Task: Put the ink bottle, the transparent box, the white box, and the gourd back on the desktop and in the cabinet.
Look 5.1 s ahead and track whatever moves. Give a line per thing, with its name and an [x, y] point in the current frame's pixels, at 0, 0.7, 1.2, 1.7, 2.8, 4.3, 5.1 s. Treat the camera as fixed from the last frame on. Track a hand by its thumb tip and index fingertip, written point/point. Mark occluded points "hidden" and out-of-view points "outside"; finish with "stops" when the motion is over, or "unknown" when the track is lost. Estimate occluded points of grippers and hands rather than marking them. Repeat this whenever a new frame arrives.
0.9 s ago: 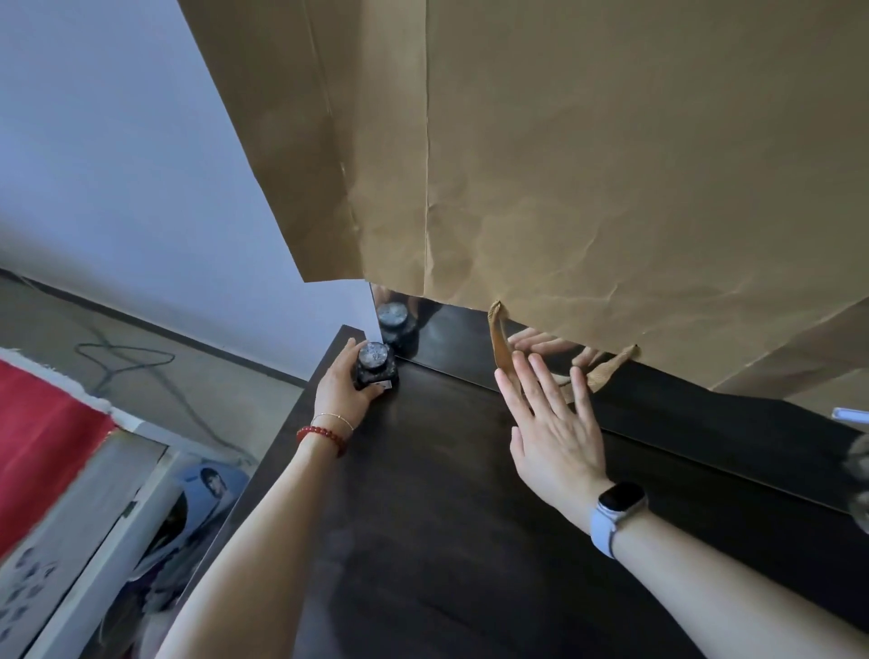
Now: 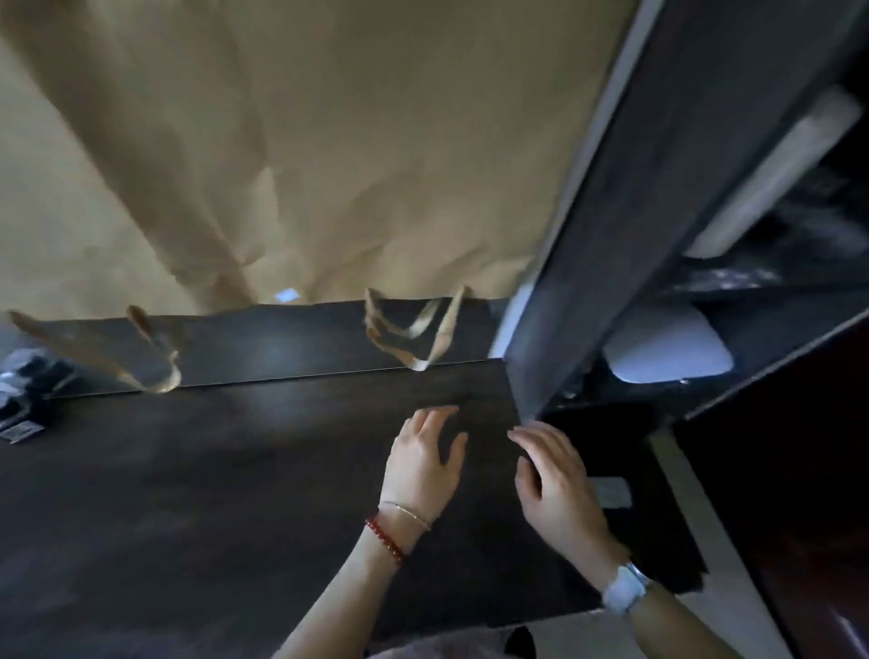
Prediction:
white lidded box: [665, 345] [673, 344] [719, 391] [501, 527] [325, 500] [313, 501] [313, 501]
small brown gourd: hidden [585, 357] [585, 357] [585, 357] hidden [676, 415] [483, 378]
small transparent box: hidden [571, 386] [571, 386] [571, 386] [571, 386] hidden [448, 386]
left hand: [464, 430]/[457, 413] [654, 371]/[602, 371] [683, 399]/[642, 390] [434, 532]/[430, 521] [269, 513]/[223, 501] [605, 415]/[620, 387] [447, 392]/[448, 372]
right hand: [521, 454]/[508, 433] [705, 365]/[733, 351] [768, 413]/[771, 400] [555, 519]/[554, 492] [391, 503]/[409, 459] [665, 418]/[670, 401] [481, 380]/[483, 367]

